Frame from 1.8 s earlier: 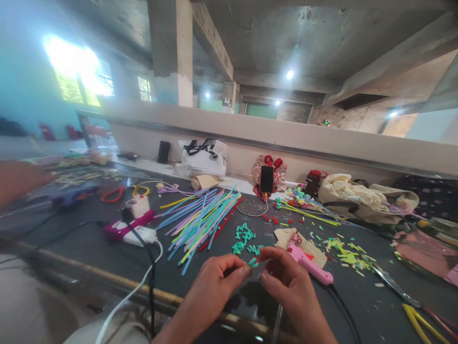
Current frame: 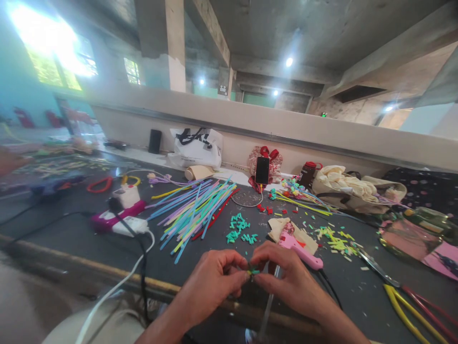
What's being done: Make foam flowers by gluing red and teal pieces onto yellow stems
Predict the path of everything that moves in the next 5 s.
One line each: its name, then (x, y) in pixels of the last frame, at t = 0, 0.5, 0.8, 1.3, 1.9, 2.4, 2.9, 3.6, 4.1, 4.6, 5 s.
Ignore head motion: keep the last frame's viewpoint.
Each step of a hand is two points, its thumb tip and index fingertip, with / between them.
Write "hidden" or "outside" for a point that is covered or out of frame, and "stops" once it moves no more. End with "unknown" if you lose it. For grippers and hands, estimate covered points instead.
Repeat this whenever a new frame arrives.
yellow stem with red foam bud: (248, 273) (249, 268) (213, 291) (214, 268) (216, 261) (224, 270) (221, 284) (235, 280) (239, 273) (259, 267) (246, 269)
small teal foam piece: hidden hidden hidden hidden hidden hidden hidden (245, 247) (237, 247) (260, 232) (251, 235)
left hand: (247, 274)/(249, 277) (251, 271)/(250, 274) (240, 251)/(239, 252) (224, 236)/(229, 242) (220, 234)/(228, 237) (228, 238)/(230, 242) (237, 242)/(236, 247) (242, 241)/(241, 246) (233, 234)/(236, 240) (238, 240)/(232, 250) (235, 230)/(231, 255)
right hand: (258, 279)/(251, 272) (258, 279)/(251, 261) (261, 259)/(257, 247) (232, 251)/(230, 247) (212, 259)/(211, 269) (235, 256)/(231, 267) (269, 253)/(265, 256) (247, 253)/(249, 254) (238, 255)/(242, 255) (260, 238)/(263, 241) (248, 249)/(250, 249)

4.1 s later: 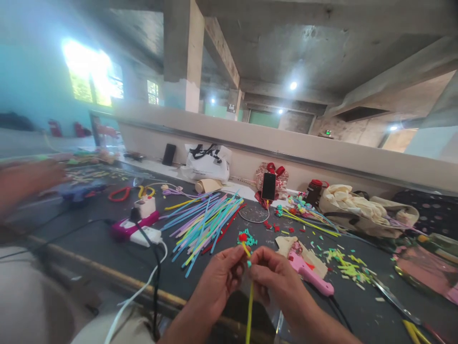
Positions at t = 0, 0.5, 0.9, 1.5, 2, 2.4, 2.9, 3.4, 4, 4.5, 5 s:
yellow stem with red foam bud: (251, 290) (271, 285) (258, 286) (241, 283) (250, 294) (245, 295) (245, 297) (243, 301) (247, 298) (283, 293) (277, 295)
pink hot glue gun: (306, 270) (306, 270) (306, 270) (306, 270) (306, 270) (306, 270) (306, 270) (306, 270) (303, 266) (314, 266) (370, 243)
small teal foam piece: (249, 263) (271, 249) (263, 251) (247, 257) (253, 255) (251, 254) (254, 265) hidden hidden hidden hidden
left hand: (245, 249)/(248, 256) (250, 256)/(244, 265) (247, 245)/(244, 271) (242, 241)/(242, 247) (252, 249)/(252, 261) (254, 254)/(249, 266) (254, 261)/(250, 272) (253, 256)/(248, 264) (257, 260)/(253, 273) (290, 237)/(291, 240) (290, 241)/(290, 242)
right hand: (251, 271)/(253, 271) (271, 255)/(274, 258) (260, 265)/(262, 265) (252, 264)/(251, 265) (255, 260)/(257, 257) (253, 260)/(254, 263) (254, 268)/(257, 273) (318, 255)/(318, 264) (311, 278)/(310, 271) (320, 275)/(312, 269) (365, 255)/(353, 252)

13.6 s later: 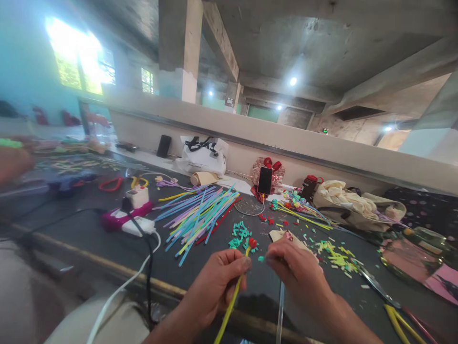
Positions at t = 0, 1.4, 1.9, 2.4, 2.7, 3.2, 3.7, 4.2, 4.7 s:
yellow stem with red foam bud: (235, 294) (220, 317) (218, 318) (221, 317) (221, 313) (235, 293) (240, 255) (219, 269) (216, 245)
small teal foam piece: (260, 259) (259, 267) (258, 269) (259, 270) (259, 267) (258, 255) (246, 248) (231, 243) (216, 237)
left hand: (251, 259)/(244, 272) (257, 280)/(252, 294) (256, 281)/(252, 293) (258, 282)/(253, 294) (257, 278)/(253, 292) (256, 262)/(250, 274) (247, 252)/(241, 259) (226, 241)/(235, 261) (223, 243)/(225, 231)
right hand: (271, 260)/(269, 265) (267, 268)/(264, 269) (267, 269)/(264, 274) (267, 268)/(263, 274) (269, 266)/(261, 271) (270, 261)/(263, 242) (252, 265)/(247, 240) (246, 262)/(244, 241) (221, 264)/(216, 265)

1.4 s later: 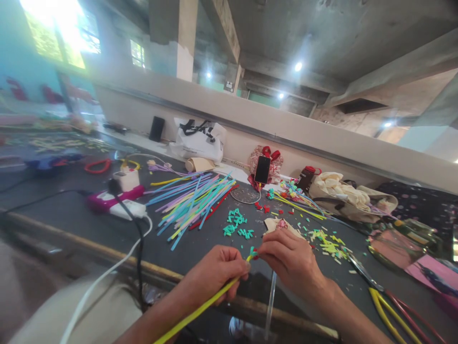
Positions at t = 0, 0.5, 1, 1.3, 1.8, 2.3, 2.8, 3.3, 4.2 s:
yellow stem with red foam bud: (211, 301) (209, 302) (212, 301) (213, 297) (227, 278) (234, 241) (212, 255) (209, 231) (212, 263)
small teal foam piece: (253, 253) (252, 255) (253, 256) (253, 253) (252, 241) (240, 235) (225, 229) (210, 223) (223, 218)
left hand: (250, 266)/(244, 279) (250, 267)/(245, 279) (251, 268)/(246, 279) (251, 264)/(246, 278) (250, 248)/(244, 261) (241, 238)/(235, 246) (220, 227)/(228, 247) (216, 229)/(219, 218) (225, 232)/(222, 231)
right hand: (261, 255)/(258, 255) (261, 255)/(257, 260) (261, 255)/(257, 261) (263, 253)/(255, 257) (264, 248)/(258, 229) (246, 252)/(242, 227) (240, 248)/(238, 228) (213, 250)/(209, 251) (222, 238)/(220, 250)

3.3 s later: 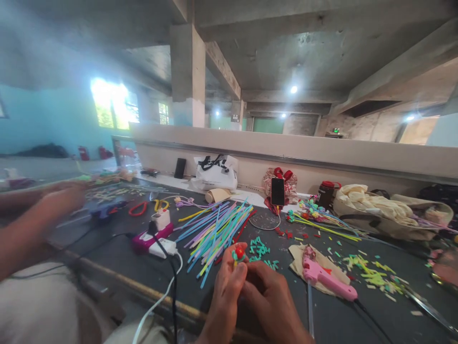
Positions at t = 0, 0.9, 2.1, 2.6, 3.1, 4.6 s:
yellow stem with red foam bud: (235, 265) (242, 299) (262, 300) (264, 300) (264, 300) (252, 302)
small teal foam piece: (235, 256) (246, 250) (249, 266) (250, 270) (250, 270) (255, 267)
left hand: (241, 262)/(242, 250) (250, 265)/(247, 264) (259, 268)/(255, 271) (260, 271)/(257, 273) stops
right hand: (241, 285)/(237, 286) (248, 271)/(248, 285) (263, 273)/(258, 274) (261, 272)/(258, 274) (262, 272)/(258, 277) (268, 268)/(264, 263)

